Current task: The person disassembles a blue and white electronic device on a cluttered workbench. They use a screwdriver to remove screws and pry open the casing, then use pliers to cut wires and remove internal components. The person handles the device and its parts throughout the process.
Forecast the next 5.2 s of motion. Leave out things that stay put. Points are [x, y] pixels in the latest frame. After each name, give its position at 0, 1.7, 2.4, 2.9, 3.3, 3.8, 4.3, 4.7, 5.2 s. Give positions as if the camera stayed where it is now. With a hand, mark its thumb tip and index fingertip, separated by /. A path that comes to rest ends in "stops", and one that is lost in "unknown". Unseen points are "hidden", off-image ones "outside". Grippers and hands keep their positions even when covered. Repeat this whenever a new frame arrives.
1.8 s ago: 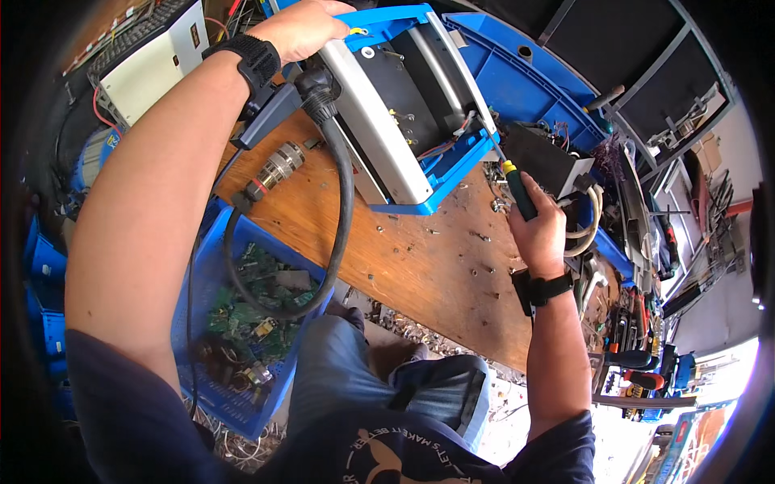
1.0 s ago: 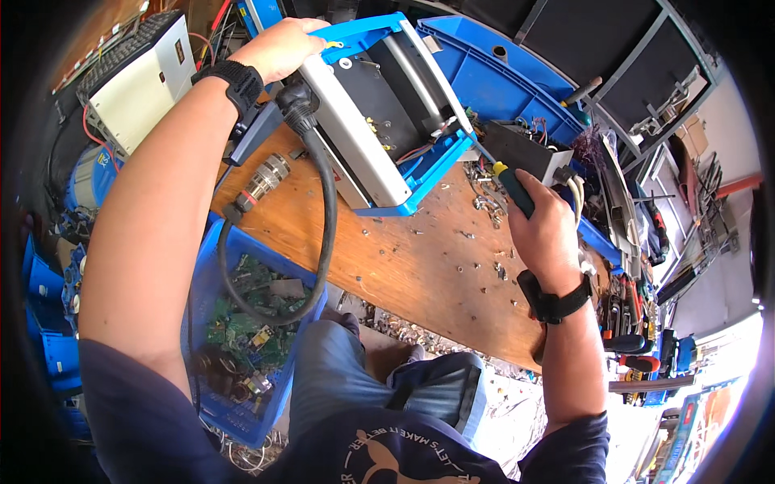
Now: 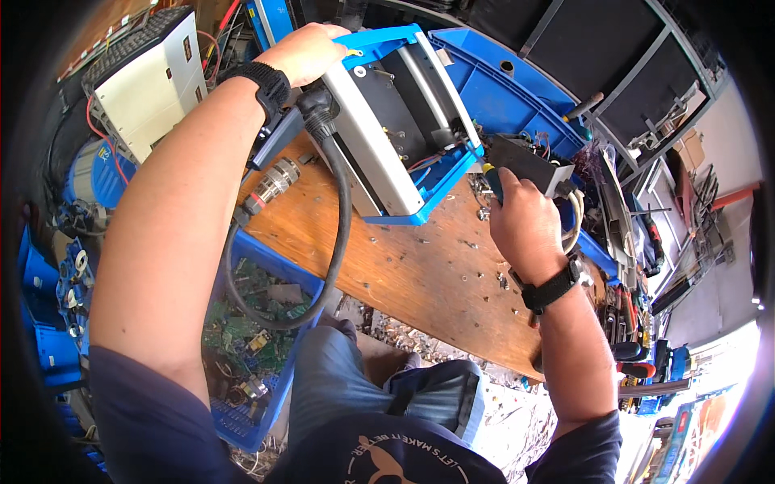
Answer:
blue and silver electronic device casing: [381, 123] [381, 122] [382, 120] [380, 119] [385, 116] [386, 119] [389, 119] [396, 122] [402, 120]
dark green and yellow screwdriver: [490, 177] [497, 153] [506, 151] [503, 154] [502, 149] [561, 196] [516, 335] [509, 338] [504, 345]
left hand: [342, 53]/[348, 40] [327, 42]/[333, 31] [324, 44]/[330, 34] [325, 45]/[332, 35] [326, 49]/[333, 39] [335, 51]/[340, 40] [336, 56]/[346, 45] [342, 59]/[354, 48] [345, 54]/[352, 49]
right hand: [506, 197]/[510, 189] [518, 175]/[513, 154] [531, 174]/[518, 146] [526, 175]/[517, 150] [532, 173]/[519, 146] [571, 236]/[580, 198] [519, 363]/[532, 337] [510, 365]/[522, 340] [508, 367]/[519, 348]

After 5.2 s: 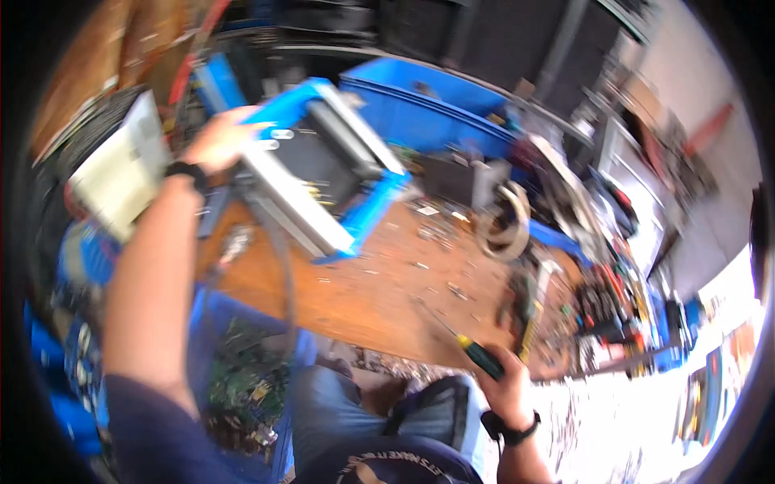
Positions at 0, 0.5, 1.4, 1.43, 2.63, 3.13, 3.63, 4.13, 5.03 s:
blue and silver electronic device casing: [321, 167] [284, 162] [284, 160] [284, 159] [286, 162] [288, 160] [288, 160] [286, 160] [310, 167]
dark green and yellow screwdriver: [472, 348] [671, 340] [666, 387] [660, 385] [655, 350] [636, 338] [614, 337] stops
left hand: [256, 124]/[264, 115] [219, 120]/[229, 108] [213, 119]/[223, 107] [214, 119]/[224, 106] [217, 124]/[228, 111] [218, 123]/[230, 110] [219, 123]/[230, 110] [220, 119]/[230, 109] [247, 128]/[253, 113]
right hand: [477, 368]/[484, 348] [685, 364]/[707, 336] [685, 395]/[696, 384] [679, 392]/[691, 381] [651, 353]/[666, 339] [650, 341]/[667, 327] [654, 357]/[655, 349] [636, 399]/[644, 390] [520, 392]/[522, 389]

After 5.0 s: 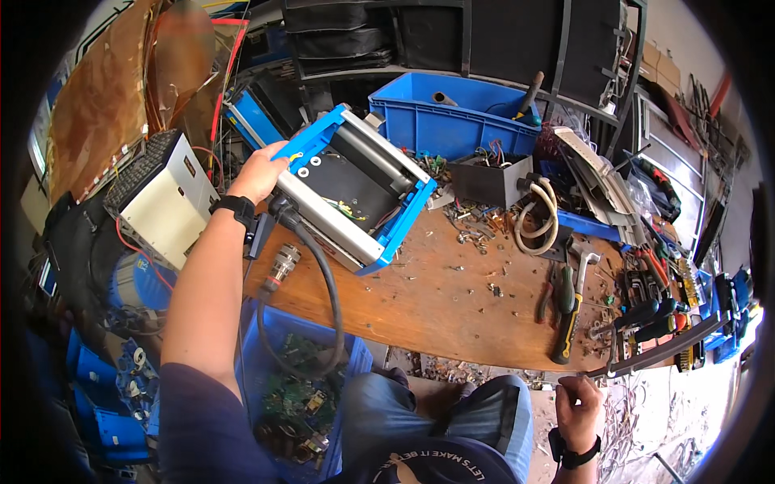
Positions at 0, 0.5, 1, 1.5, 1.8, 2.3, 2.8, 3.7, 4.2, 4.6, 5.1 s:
blue and silver electronic device casing: [351, 188] [346, 188] [369, 194] [420, 218] [426, 224] [470, 264] [489, 297] [486, 317] stops
long yellow wire: hidden hidden hidden hidden hidden [461, 169] [479, 184] [487, 203] [491, 206] stops
left hand: [288, 158]/[292, 144] [281, 169]/[283, 151] [306, 167]/[314, 142] [396, 254]/[414, 221] [412, 283]/[424, 239] [408, 346]/[366, 270] [458, 407]/[427, 330] [475, 435]/[469, 374] [468, 441]/[467, 384] [462, 436]/[463, 381] [470, 440]/[476, 387]
right hand: [561, 390]/[563, 388] [524, 391]/[527, 383] [411, 336]/[412, 302] [460, 188]/[429, 198] [454, 214]/[437, 223] [531, 302]/[499, 275] [560, 330]/[520, 310] [572, 349]/[536, 332] [567, 358]/[532, 342] [559, 358]/[526, 339] [575, 357]/[538, 341]

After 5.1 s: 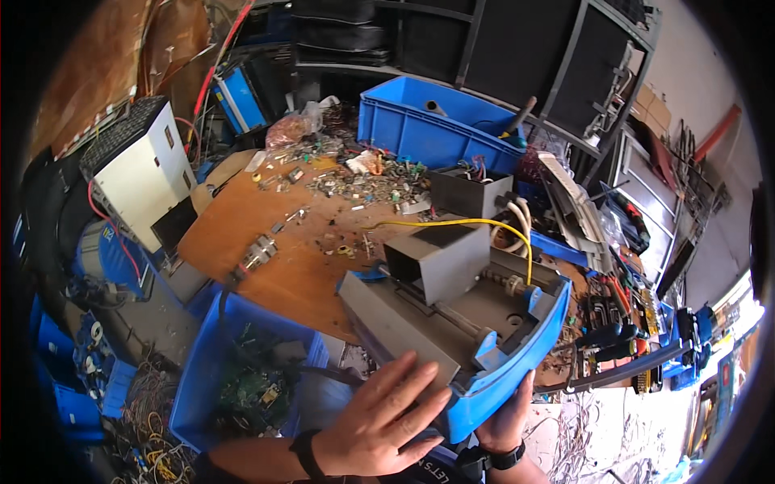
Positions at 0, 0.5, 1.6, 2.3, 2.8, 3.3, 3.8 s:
blue and silver electronic device casing: [458, 329] [457, 328] [458, 322] [441, 251] [411, 243] [421, 242] [417, 237]
long yellow wire: [472, 221] [474, 221] [502, 251] [392, 136] [329, 111] hidden hidden
left hand: [438, 443]/[450, 391] [431, 441]/[451, 390] [495, 245]/[500, 241] [397, 144]/[400, 143] [330, 114]/[341, 111] [335, 109]/[345, 112] [321, 109]/[329, 112]
right hand: [539, 369]/[503, 352] [536, 371]/[500, 355] [505, 362]/[472, 347] [453, 246]/[427, 240] [387, 197]/[387, 202] [401, 187]/[394, 204] [399, 178]/[393, 193]

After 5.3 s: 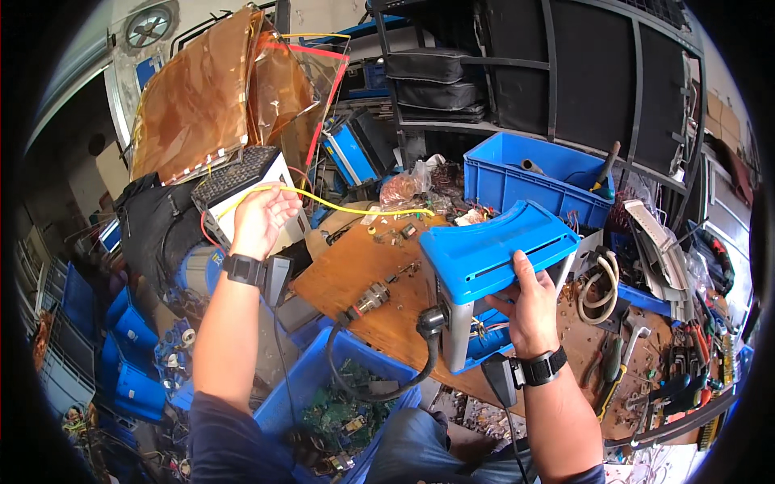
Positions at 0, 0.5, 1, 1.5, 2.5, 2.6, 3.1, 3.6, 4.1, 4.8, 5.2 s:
long yellow wire: [309, 196] [312, 211] [331, 262] [348, 269] [409, 256] [409, 256] hidden hidden hidden hidden hidden
bundle of cream internal wires: hidden hidden hidden hidden hidden hidden [468, 310] [456, 302] [460, 305] [441, 299] [428, 314]
left hand: [273, 186]/[282, 183] [266, 216]/[273, 214] [311, 271]/[317, 271] [329, 276]/[336, 276] [387, 227]/[393, 221] [399, 225]/[404, 214] [457, 266]/[467, 221] [436, 264]/[450, 217] [442, 272]/[453, 221] [436, 273]/[453, 224] [427, 282]/[444, 230]
right hand: [520, 252]/[508, 259] [523, 251]/[512, 259] [520, 251]/[507, 261] [515, 253]/[506, 262] [515, 254]/[502, 264] [514, 248]/[501, 261] [503, 260]/[493, 273] [478, 358]/[478, 355] [476, 386]/[477, 381] [462, 320]/[465, 294] [437, 364]/[447, 327]

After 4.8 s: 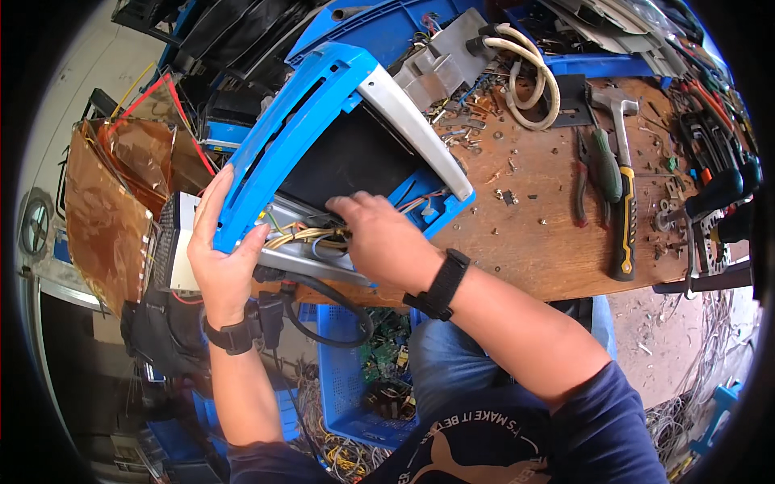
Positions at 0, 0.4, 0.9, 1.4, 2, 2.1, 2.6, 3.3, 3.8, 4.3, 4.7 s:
blue and silver electronic device casing: [339, 160] [345, 165] [344, 176] [341, 173] [340, 175] [340, 173] [341, 176] [338, 182] [346, 174] [332, 174] [334, 175]
screwdriver with thick grey-green handle: [605, 167] [605, 167] [605, 167] [605, 167] [605, 167] [605, 167] [605, 167] [605, 167] [597, 149] [622, 132] [599, 247]
bundle of cream internal wires: [310, 235] [310, 260] [314, 272] [313, 279] [317, 272] [317, 272] [312, 278] [322, 262] [331, 253] [325, 250] [323, 252]
left hand: [262, 227]/[232, 170] [260, 243]/[225, 186] [267, 264]/[221, 209] [265, 266]/[221, 213] [262, 269]/[219, 215] [262, 269]/[220, 214] [261, 264]/[217, 215] [247, 253]/[221, 207] [264, 231]/[243, 177] [277, 214]/[233, 167] [271, 220]/[231, 175]
right hand: [353, 237]/[338, 206] [362, 302]/[342, 257] [368, 305]/[345, 263] [368, 310]/[349, 275] [371, 295]/[346, 264] [381, 279]/[357, 256] [381, 313]/[358, 273] [473, 290]/[471, 268] [604, 170]/[616, 161] [626, 144]/[641, 150] [632, 274]/[619, 238]

